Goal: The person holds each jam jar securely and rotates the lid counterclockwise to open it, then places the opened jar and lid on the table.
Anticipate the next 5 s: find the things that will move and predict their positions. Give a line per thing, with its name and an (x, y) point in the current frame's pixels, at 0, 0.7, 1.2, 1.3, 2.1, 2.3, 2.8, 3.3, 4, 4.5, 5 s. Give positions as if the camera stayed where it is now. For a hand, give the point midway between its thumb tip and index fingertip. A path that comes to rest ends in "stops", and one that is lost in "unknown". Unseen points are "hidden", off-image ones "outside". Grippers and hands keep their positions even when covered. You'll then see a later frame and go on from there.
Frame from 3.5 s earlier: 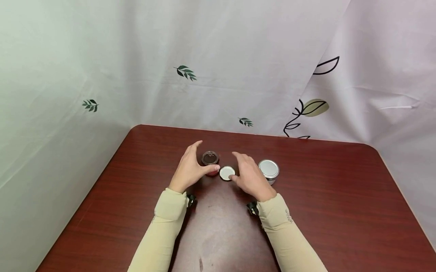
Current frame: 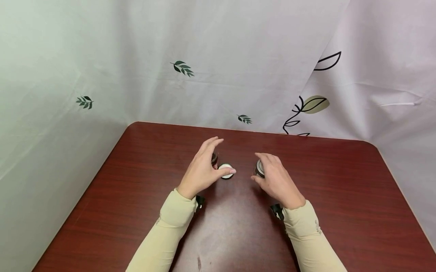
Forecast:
left hand: (226, 155) (241, 162) (249, 166) (249, 167) (252, 168) (253, 169) (254, 171) (256, 172) stops
right hand: (252, 166) (256, 166) (257, 166) stops

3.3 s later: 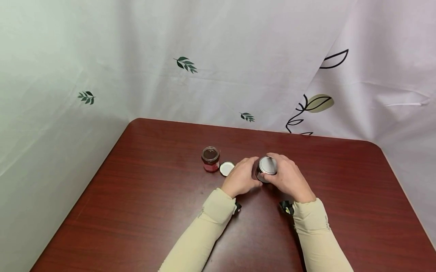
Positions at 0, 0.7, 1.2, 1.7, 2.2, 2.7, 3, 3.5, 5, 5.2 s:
glass jar of dark jam: (264, 173) (264, 173) (263, 172) (263, 171) (260, 170) (259, 169) stops
right hand: (263, 166) (264, 166) (264, 165) (263, 164) (260, 163) (257, 163) (255, 162) (256, 160) stops

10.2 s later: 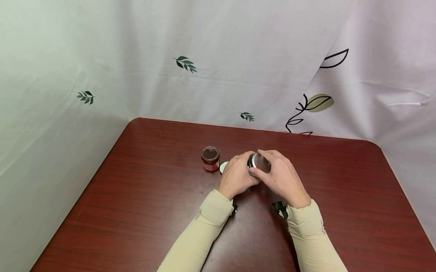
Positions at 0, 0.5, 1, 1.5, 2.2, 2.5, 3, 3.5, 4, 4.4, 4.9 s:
silver metal jar lid: (262, 162) (262, 162) (262, 163) (262, 163) (262, 164) (262, 164) (262, 164) (265, 164) (267, 165) (270, 165) (274, 166)
right hand: (253, 161) (253, 161) (253, 161) (253, 162) (253, 163) (254, 163) (254, 162) (256, 162) (258, 162) (262, 162) (266, 163)

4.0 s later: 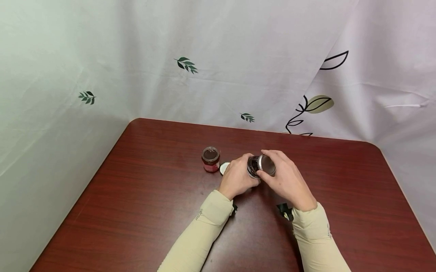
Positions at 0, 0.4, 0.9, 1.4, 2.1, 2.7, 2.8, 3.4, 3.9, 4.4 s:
silver metal jar lid: (267, 165) (270, 165) (274, 167) (276, 168) (278, 170) (280, 171) (280, 171) (277, 171) (274, 172) (273, 173)
right hand: (259, 162) (262, 163) (266, 164) (268, 166) (269, 169) (272, 171) stops

